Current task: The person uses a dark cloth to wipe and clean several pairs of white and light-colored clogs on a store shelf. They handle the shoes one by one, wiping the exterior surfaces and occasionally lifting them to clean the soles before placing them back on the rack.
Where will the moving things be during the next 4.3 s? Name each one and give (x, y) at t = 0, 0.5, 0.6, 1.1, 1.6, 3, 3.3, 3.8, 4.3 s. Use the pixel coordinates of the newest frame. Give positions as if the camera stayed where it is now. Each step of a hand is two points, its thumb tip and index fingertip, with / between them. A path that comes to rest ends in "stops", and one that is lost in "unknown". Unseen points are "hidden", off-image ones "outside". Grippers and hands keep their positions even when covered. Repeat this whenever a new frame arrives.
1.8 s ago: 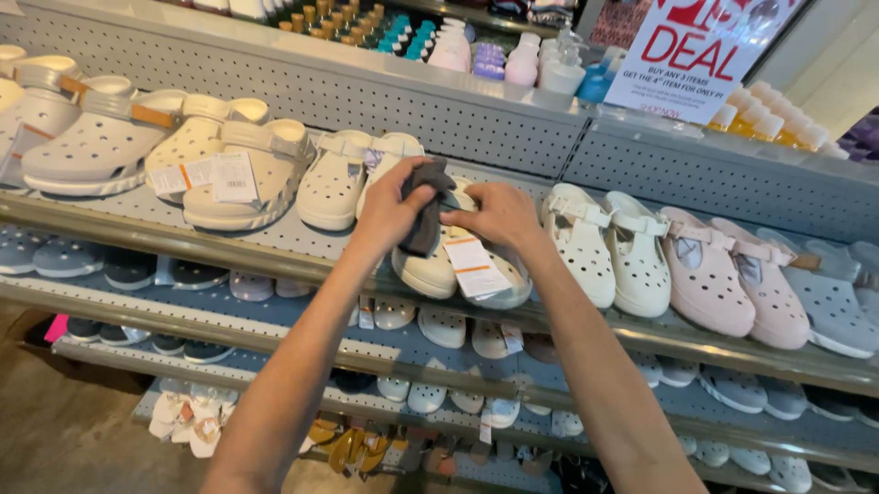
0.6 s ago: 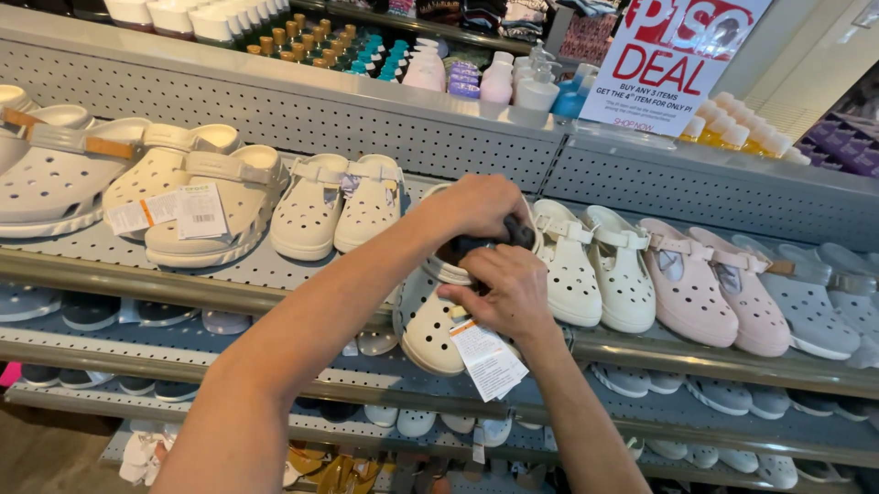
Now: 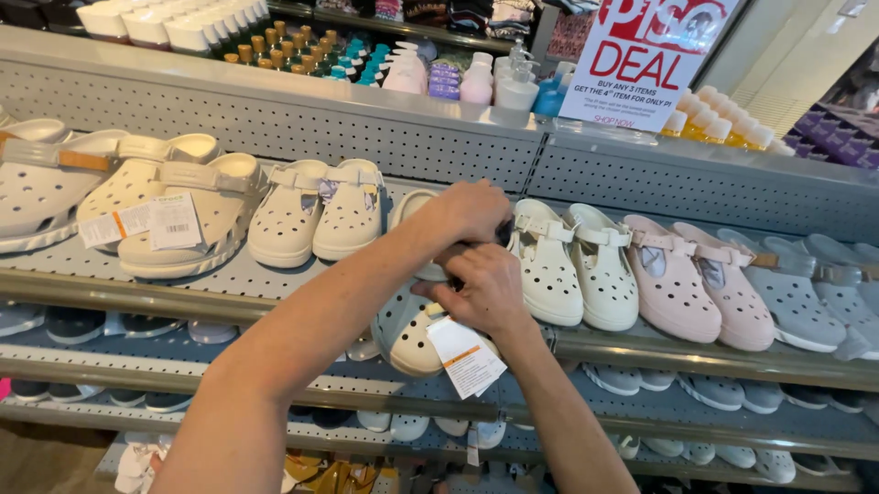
dark gray cloth: (483, 242) (465, 243) (477, 219) (429, 223) (409, 216) (405, 231) (402, 228) (288, 216) (263, 213)
cream perforated clog: (416, 299) (414, 302) (415, 305) (411, 296) (415, 256) (422, 260) (413, 255) (380, 246) (380, 246)
cream perforated clog with tag: (483, 291) (480, 292) (484, 292) (482, 275) (480, 255) (468, 255) (467, 250) stops
off-white T-strap clog: (288, 213) (288, 213) (288, 213) (288, 213) (288, 213) (288, 213) (288, 213) (276, 234) (244, 238)
off-white T-strap clog: (349, 210) (349, 210) (349, 210) (349, 210) (349, 210) (349, 210) (349, 210) (336, 221) (311, 233)
left hand: (491, 242)/(496, 225) (479, 232)/(495, 228) (478, 185)/(481, 181) (447, 199)/(454, 188) (420, 197)/(423, 178) (409, 236)/(398, 222) (404, 233)/(394, 218) (306, 204)/(306, 191) (277, 195)/(279, 186)
right hand: (418, 292)/(442, 266) (417, 292)/(438, 262) (412, 295)/(436, 267) (414, 289)/(443, 270) (427, 234)/(460, 224) (442, 236)/(444, 207) (440, 231)/(441, 201) (341, 196)/(330, 165) (311, 186)/(302, 166)

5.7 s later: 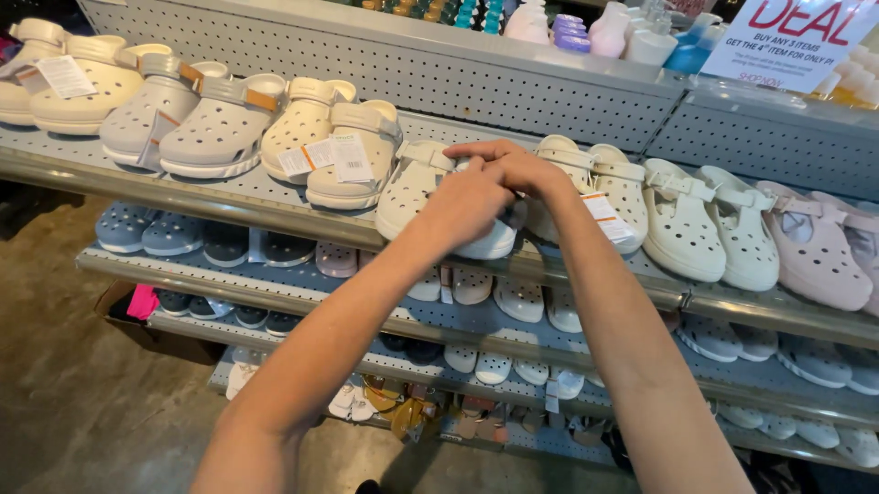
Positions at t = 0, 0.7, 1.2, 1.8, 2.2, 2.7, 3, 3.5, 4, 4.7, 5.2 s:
dark gray cloth: (511, 214) (425, 192) (416, 185) (411, 230) (387, 188) (391, 90) (436, 108) (438, 154) (492, 143) (503, 167) (464, 158)
off-white T-strap clog: (412, 192) (422, 192) (423, 194) (419, 199) (418, 192) (400, 197) (407, 197) (404, 201) (394, 198) (404, 207) (406, 203)
off-white T-strap clog: (490, 217) (483, 205) (483, 206) (481, 213) (474, 207) (461, 192) (461, 193) (459, 194) (462, 185) (466, 189) (474, 193)
left hand: (491, 218)/(505, 217) (418, 200)/(433, 191) (402, 200)/(409, 186) (392, 256)/(417, 235) (386, 200)/(401, 189) (374, 102)/(379, 82) (438, 97)/(443, 76) (445, 132)/(447, 123) (505, 123)/(511, 108) (511, 139)/(516, 134) (484, 156)/(499, 154)
right hand: (483, 183)/(448, 157) (468, 171)/(444, 157) (466, 172)/(443, 156) (434, 169)/(445, 174) (437, 169)/(449, 165) (425, 178)/(434, 168) (403, 196)/(436, 169) (406, 198)/(438, 166) (399, 196)/(436, 162) (404, 198)/(436, 166) (410, 194)/(442, 175)

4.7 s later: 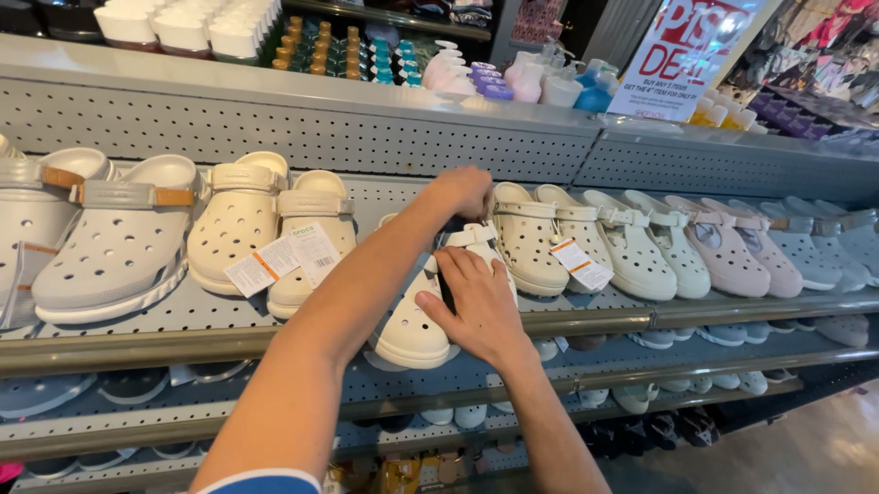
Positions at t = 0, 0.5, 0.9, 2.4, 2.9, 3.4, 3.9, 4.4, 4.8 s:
dark gray cloth: (467, 221) (445, 228) (427, 213) (431, 317) (453, 321) (487, 261) (466, 244) (443, 239) (547, 262)
off-white T-strap clog: (416, 305) (408, 292) (396, 282) (390, 259) (389, 246) stops
off-white T-strap clog: (481, 274) (491, 277) (490, 278) (485, 271) (478, 259) (479, 264) (479, 253) (486, 247) (497, 258)
left hand: (470, 194)/(473, 187) (467, 224)/(479, 219) (430, 213)/(437, 202) (421, 374)/(441, 303) (444, 312)/(463, 295) (467, 270)/(481, 253) (465, 241)/(477, 229) (423, 260)/(446, 230) (517, 235)/(510, 228)
right hand: (420, 298)/(440, 254) (427, 293)/(447, 261) (430, 297)/(449, 257) (483, 329)/(504, 271) (481, 313)/(502, 264) (476, 310)/(505, 257) (480, 310)/(513, 253) (473, 292)/(515, 238) (537, 270)/(560, 245)

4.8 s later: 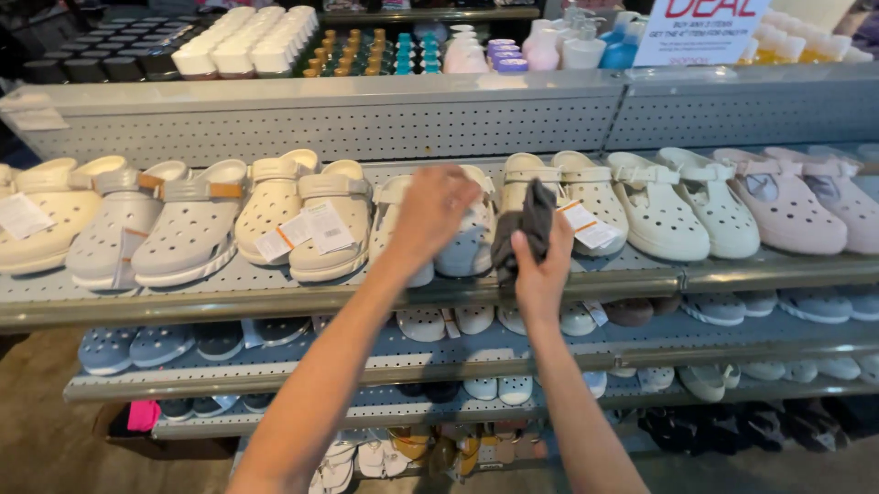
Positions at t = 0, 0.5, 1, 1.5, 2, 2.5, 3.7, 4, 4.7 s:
dark gray cloth: (525, 228) (499, 173) (495, 192) (508, 179) (507, 167) (481, 244) (380, 167) (380, 208) (369, 212)
off-white T-strap clog: (398, 228) (398, 228) (398, 228) (398, 228) (398, 228) (398, 228) (411, 238) (419, 241) (419, 232)
off-white T-strap clog: (467, 224) (467, 230) (469, 225) (466, 224) (463, 223) (471, 219) (474, 234) (484, 231) (473, 224)
left hand: (483, 200)/(481, 195) (474, 197)/(478, 180) (488, 199)/(471, 172) (471, 185)/(467, 178) (470, 185)/(465, 181) (475, 187)/(464, 175) (378, 180)/(357, 153) (369, 225)/(383, 202) (364, 216)/(376, 213)
right hand: (516, 236)/(537, 210) (510, 204)/(508, 168) (507, 217)/(501, 201) (518, 203)/(515, 171) (520, 184)/(513, 158) (493, 289)/(485, 238) (439, 191)/(440, 167) (417, 223)/(423, 198) (399, 206)/(412, 189)

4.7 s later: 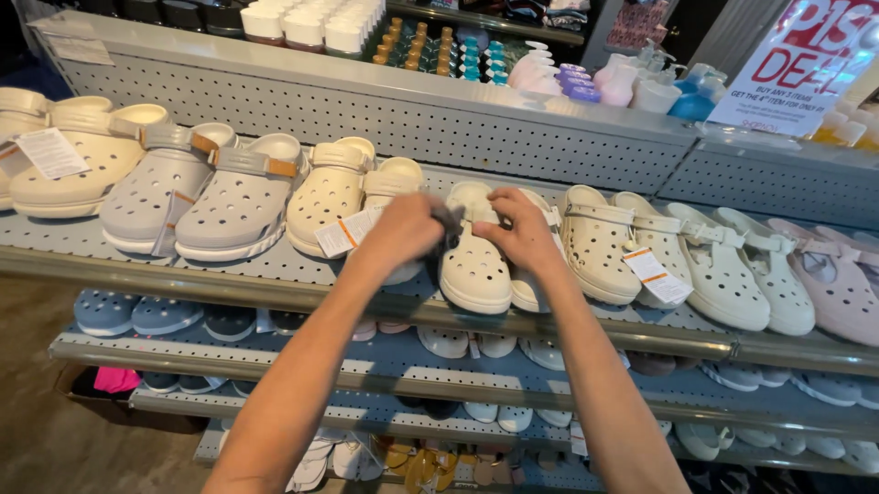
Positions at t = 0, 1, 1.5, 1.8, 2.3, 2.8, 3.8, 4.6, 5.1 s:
dark gray cloth: (446, 226) (501, 233) (498, 275) (493, 270) (540, 347) (545, 393) (233, 305) (249, 202) (299, 201)
cream ridged-sole clog: (328, 196) (328, 196) (328, 196) (328, 196) (328, 196) (328, 196) (328, 196) (337, 207) (320, 230)
cream ridged-sole clog with tags: (387, 220) (387, 220) (387, 220) (387, 220) (387, 220) (387, 220) (405, 220) (428, 236) (419, 232)
left hand: (442, 230)/(451, 228) (476, 248)/(493, 233) (491, 316)/(497, 275) (461, 301)/(495, 270) (528, 361)/(529, 334) (536, 415)/(529, 379) (231, 302)/(241, 274) (252, 216)/(241, 183) (287, 216)/(295, 187)
right hand: (479, 227)/(492, 211) (525, 224)/(519, 191) (542, 273)/(549, 247) (533, 304)/(530, 269) (563, 365)/(552, 339) (552, 371)/(537, 352) (277, 250)/(287, 226) (334, 174)/(353, 171) (329, 188)/(320, 185)

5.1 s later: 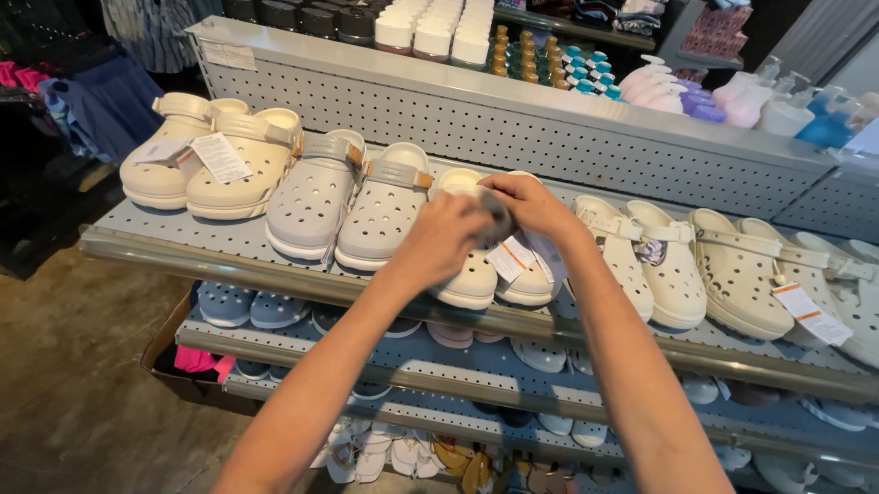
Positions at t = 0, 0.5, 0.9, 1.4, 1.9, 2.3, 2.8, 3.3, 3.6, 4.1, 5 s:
dark gray cloth: (492, 218) (491, 268) (483, 240) (442, 230) (488, 272) (495, 276) (532, 219) (532, 254) (550, 263) (504, 278) (410, 154)
left hand: (475, 233)/(489, 204) (469, 281)/(491, 272) (470, 266)/(492, 263) (431, 258)/(452, 243) (451, 284)/(482, 265) (469, 284)/(498, 280) (513, 243)/(543, 220) (572, 277)/(564, 275) (560, 276)/(556, 273) (479, 265)/(504, 266) (397, 183)/(396, 153)
right hand: (489, 201)/(475, 197) (489, 196)/(482, 182) (485, 197)/(477, 184) (482, 203)/(475, 190) (482, 204)/(478, 188) (538, 222)/(536, 185) (558, 209)/(563, 194) (529, 187)/(524, 177) (543, 193)/(540, 185) (513, 192)/(497, 179) (473, 193)/(488, 185)

